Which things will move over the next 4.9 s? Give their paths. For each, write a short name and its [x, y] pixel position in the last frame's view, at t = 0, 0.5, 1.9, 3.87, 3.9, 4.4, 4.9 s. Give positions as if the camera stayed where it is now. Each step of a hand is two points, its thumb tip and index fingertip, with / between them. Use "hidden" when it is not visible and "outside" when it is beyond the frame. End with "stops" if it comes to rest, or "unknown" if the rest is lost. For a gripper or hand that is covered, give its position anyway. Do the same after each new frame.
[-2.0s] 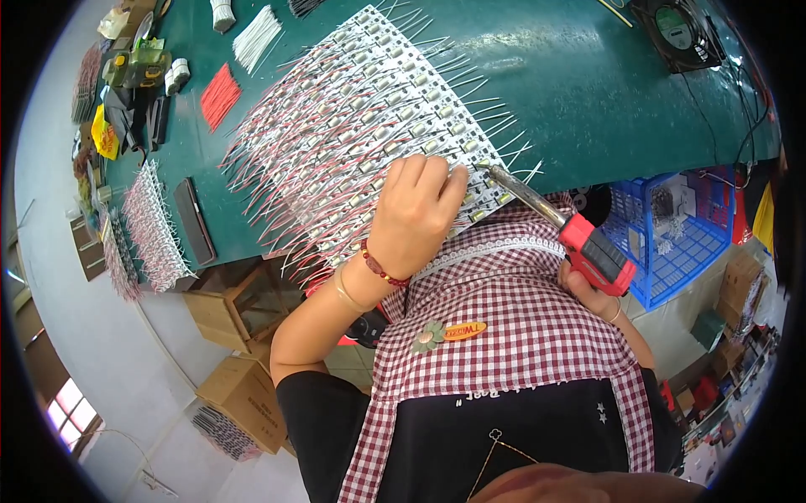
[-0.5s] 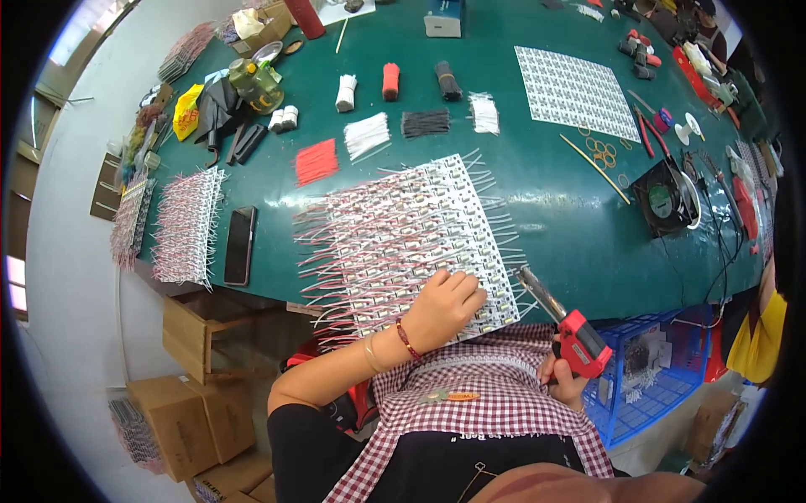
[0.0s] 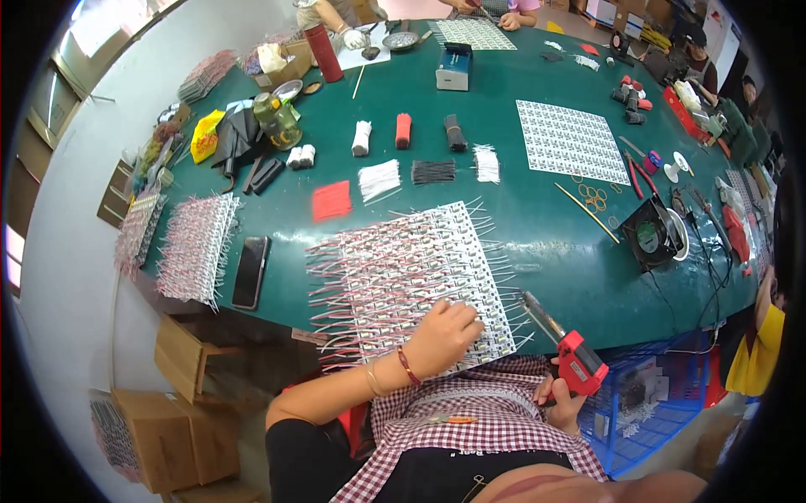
red soldering gun: [579, 362] [606, 366] [607, 356] [584, 367] [584, 366] [580, 365] [577, 362]
left hand: [468, 333]/[477, 327] [384, 126]/[384, 126] [483, 301]/[481, 301] [470, 319]/[473, 318] stops
right hand: [560, 380]/[558, 358] [586, 379]/[582, 357] [588, 370]/[586, 350] [567, 384]/[559, 362] [568, 383]/[559, 362] [566, 382]/[555, 361] [561, 379]/[551, 360]

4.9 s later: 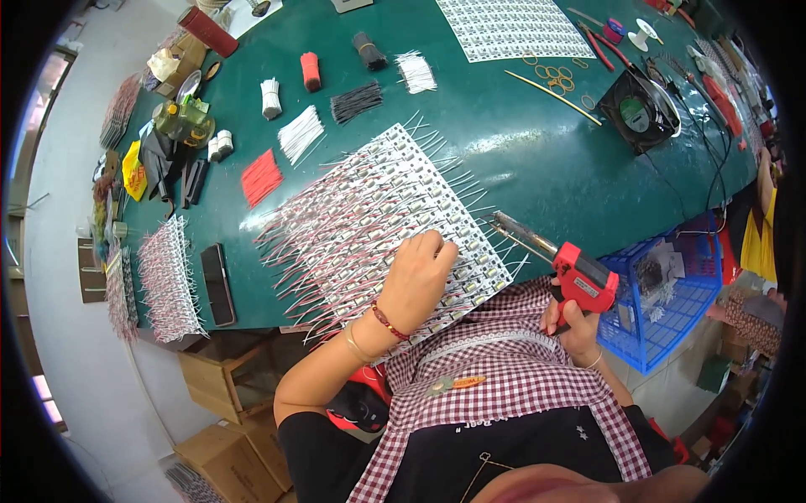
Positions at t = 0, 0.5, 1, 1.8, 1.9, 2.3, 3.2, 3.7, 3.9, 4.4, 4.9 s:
red soldering gun: [583, 277] [589, 285] [575, 313] [579, 331] [580, 329] [583, 342] [582, 347] [591, 349] [589, 352] [577, 355] [578, 354]
left hand: [443, 262]/[451, 256] [441, 265]/[450, 257] [439, 266]/[455, 254] [451, 277]/[466, 266] [451, 279]/[466, 268] [457, 290]/[473, 279] [460, 291]/[474, 279] [460, 287]/[471, 279] [468, 296]/[478, 292] stops
right hand: [570, 302]/[554, 278] [574, 311]/[558, 283] [548, 336]/[545, 333] [551, 353]/[549, 350] [551, 353]/[551, 349] [553, 364]/[553, 360] [551, 371]/[551, 365] [559, 369]/[557, 367] [562, 372]/[559, 368] [551, 375]/[552, 367] [551, 374]/[553, 367]

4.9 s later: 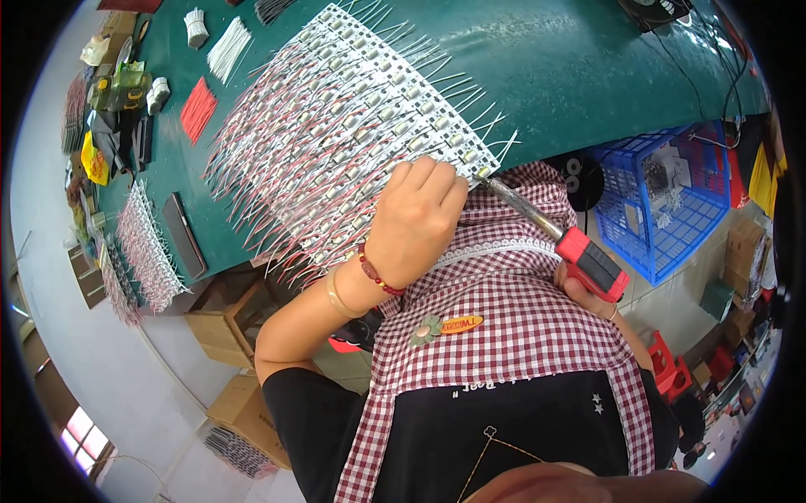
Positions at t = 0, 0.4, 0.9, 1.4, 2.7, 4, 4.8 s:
red soldering gun: [589, 264] [606, 259] [602, 252] [586, 241] [700, 199] [709, 146] [700, 140]
left hand: [449, 196]/[461, 185] [449, 198]/[457, 190] [400, 177]/[398, 176] [419, 161]/[419, 156] [470, 93]/[481, 82] unknown
right hand: [559, 287]/[561, 277] [571, 284]/[566, 275] [566, 276]/[565, 267] [552, 264]/[550, 258] [683, 210]/[668, 171] [695, 149]/[679, 116] [685, 142]/[668, 114]

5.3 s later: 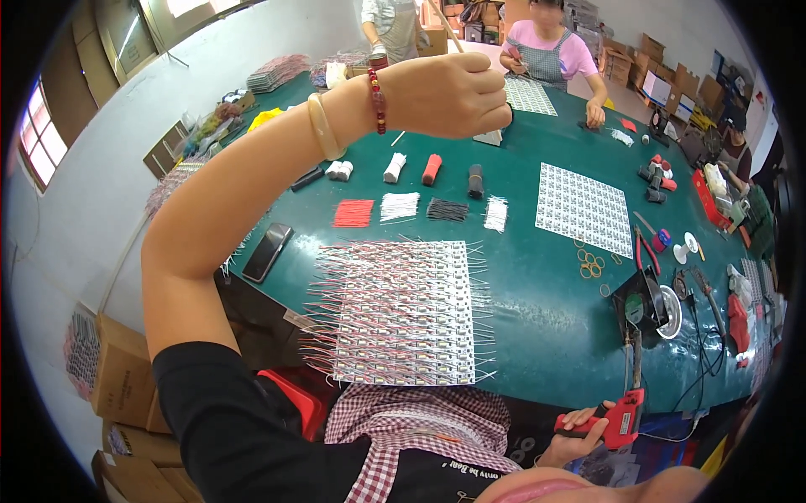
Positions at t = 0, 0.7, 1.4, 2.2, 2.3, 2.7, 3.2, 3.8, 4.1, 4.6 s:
red soldering gun: [623, 419] [619, 423] [619, 446] [615, 421] [599, 409] [555, 379] [569, 344] [614, 334] [616, 327] [609, 314]
long thin wooden stick: [466, 60] [496, 77] [516, 250] [538, 270] stops
left hand: [485, 109]/[482, 105] [509, 136]/[503, 131] [524, 285]/[527, 282] [439, 344]/[435, 339] [448, 362]/[443, 357] [490, 395]/[483, 387] [463, 353]/[454, 354] [434, 221]/[433, 214] [358, 214]/[359, 208] [357, 220]/[356, 217]
right hand: [609, 418]/[608, 400] [605, 424]/[605, 406] [604, 449]/[610, 426] [596, 425]/[593, 401] [566, 413]/[572, 389] [502, 390]/[529, 368] [521, 356]/[541, 339] [578, 347]/[590, 333] [590, 344]/[592, 331] [582, 331]/[584, 318]

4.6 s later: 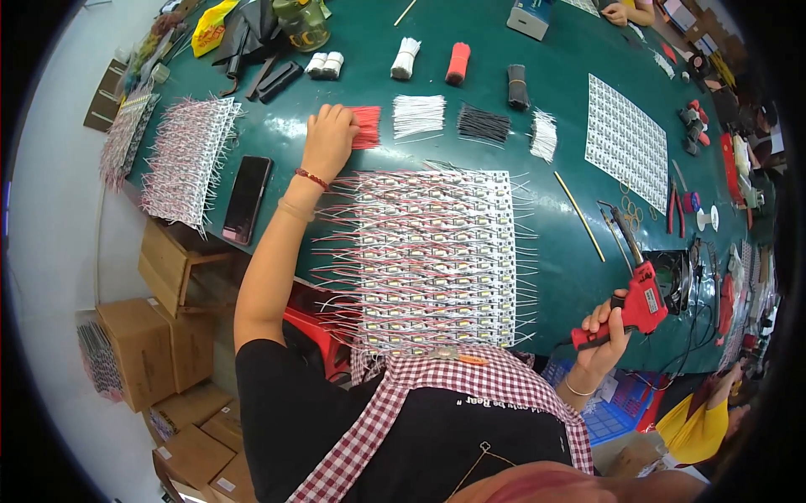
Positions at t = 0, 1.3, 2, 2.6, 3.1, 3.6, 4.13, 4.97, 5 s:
red soldering gun: [645, 298] [645, 297] [644, 290] [634, 248] [587, 230] [581, 246] [571, 245] [588, 255] [588, 255]
small bunch of red wires: hidden [356, 142] [407, 136] [512, 235] [536, 262] [536, 261] [528, 262] [536, 277] [536, 277]
left hand: [355, 130]/[353, 126] [357, 146]/[354, 140] [409, 133]/[425, 127] [503, 233]/[506, 244] [525, 263]/[526, 266] [529, 264]/[528, 265] [519, 264]/[521, 265] [529, 277]/[531, 273] [529, 277]/[532, 272]
right hand: [618, 308]/[621, 289] [616, 306]/[619, 287] [615, 303]/[618, 282] [590, 264]/[598, 238] [559, 252]/[553, 236] [539, 268]/[550, 264] [533, 269]/[542, 262] [548, 283]/[557, 253] [548, 283]/[557, 253]

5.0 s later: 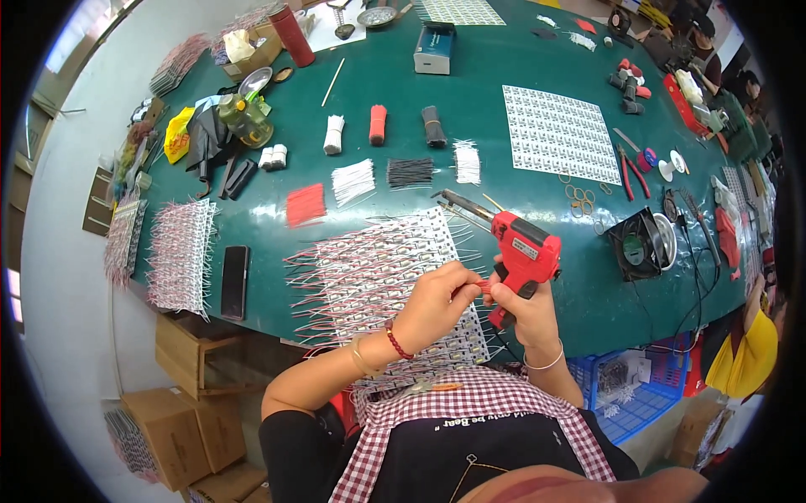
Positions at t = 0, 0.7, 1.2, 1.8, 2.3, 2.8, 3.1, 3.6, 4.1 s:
red soldering gun: [526, 249] [537, 257] [538, 256] [512, 255] [506, 257] [515, 251] [507, 256] stops
small bunch of red wires: [482, 285] [479, 287] [423, 227] stops
left hand: [476, 287]/[478, 283] [469, 288]/[472, 286] [409, 232]/[418, 225] [413, 236]/[426, 224] [412, 235]/[425, 225] [410, 231]/[422, 221] stops
right hand: [493, 287]/[498, 258] [500, 289]/[511, 266] [523, 278]/[516, 267] [494, 278]/[493, 270] [486, 281]/[490, 280] [494, 275]/[498, 273] [488, 278]/[492, 275] stops

